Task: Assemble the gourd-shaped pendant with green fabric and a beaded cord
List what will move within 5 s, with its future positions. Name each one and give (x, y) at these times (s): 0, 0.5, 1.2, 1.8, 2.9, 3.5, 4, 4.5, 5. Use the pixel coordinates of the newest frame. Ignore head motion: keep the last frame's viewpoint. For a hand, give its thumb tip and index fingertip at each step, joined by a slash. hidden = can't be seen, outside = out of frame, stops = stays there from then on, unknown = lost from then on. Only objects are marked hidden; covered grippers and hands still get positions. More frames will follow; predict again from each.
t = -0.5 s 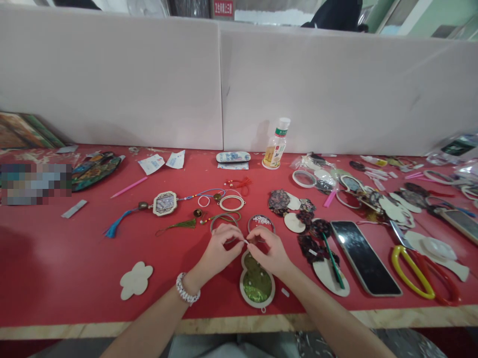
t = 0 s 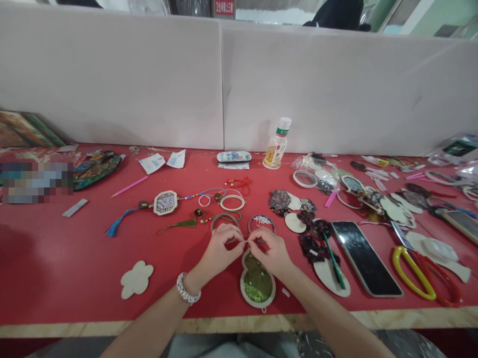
right hand: (253, 242)/(250, 243) (256, 237)/(254, 238) (256, 237)/(254, 238) (255, 241)/(251, 241) (253, 244)/(249, 244) (251, 242)/(251, 243) (254, 239)/(254, 242) (268, 229)/(270, 227) (281, 232)/(281, 239)

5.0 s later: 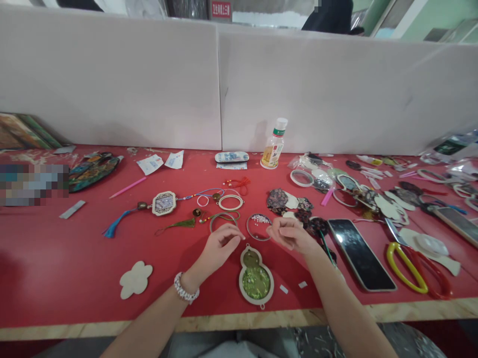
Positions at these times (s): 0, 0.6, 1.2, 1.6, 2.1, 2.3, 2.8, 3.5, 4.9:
right hand: (278, 230)/(279, 237) (276, 236)/(262, 229) (269, 225)/(261, 216) (261, 228)/(256, 226) (263, 223)/(260, 224) (264, 223)/(260, 222) (264, 223)/(262, 226) (265, 234)/(265, 238) (251, 237)/(248, 236)

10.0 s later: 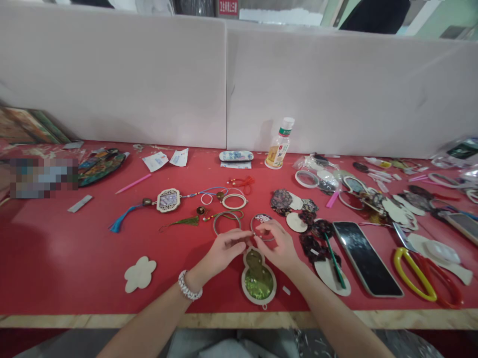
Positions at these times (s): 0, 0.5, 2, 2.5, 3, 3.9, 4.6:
left hand: (247, 244)/(255, 235) (247, 244)/(256, 236) (250, 250)/(258, 251) (248, 250)/(256, 254) (248, 249)/(255, 254) (242, 242)/(251, 246) (230, 233)/(236, 232)
right hand: (259, 237)/(257, 232) (259, 238)/(257, 237) (269, 282)/(270, 287) (269, 282)/(269, 287) (269, 288)/(268, 293) (271, 287)/(270, 283) (276, 277)/(272, 278)

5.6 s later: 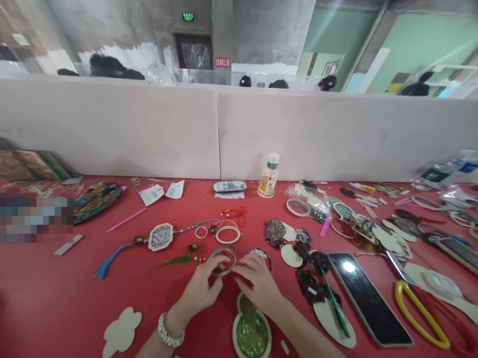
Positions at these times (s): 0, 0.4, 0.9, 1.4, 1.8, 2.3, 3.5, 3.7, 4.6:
small white piece of tape: hidden hidden hidden hidden hidden hidden (247, 261) (245, 262) (238, 281)
left hand: (221, 275)/(230, 261) (223, 273)/(231, 259) (226, 272)/(232, 258) (228, 278)/(237, 276) (228, 279)/(233, 287) (228, 279)/(226, 291) (218, 260)/(223, 264) (223, 264)/(225, 274) (238, 276)/(235, 286)
right hand: (238, 277)/(229, 270) (248, 277)/(229, 262) (242, 278)/(233, 271) (240, 275)/(236, 267) (239, 275)/(234, 278) (238, 276)/(235, 282) (251, 261)/(252, 261) (251, 261)/(251, 260) (241, 283)/(239, 286)

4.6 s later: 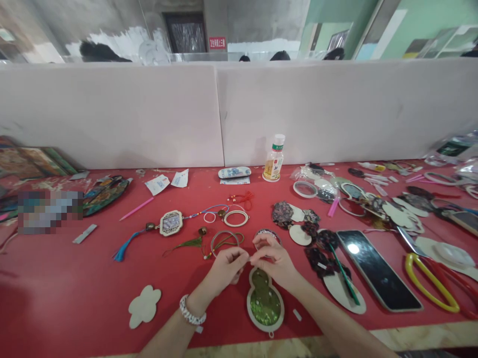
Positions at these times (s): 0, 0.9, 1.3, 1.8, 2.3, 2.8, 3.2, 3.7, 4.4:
right hand: (252, 260)/(252, 263) (254, 250)/(255, 257) (254, 255)/(256, 262) (253, 258)/(256, 266) (253, 259)/(254, 264) (254, 255)/(254, 260) (255, 259)/(251, 259) stops

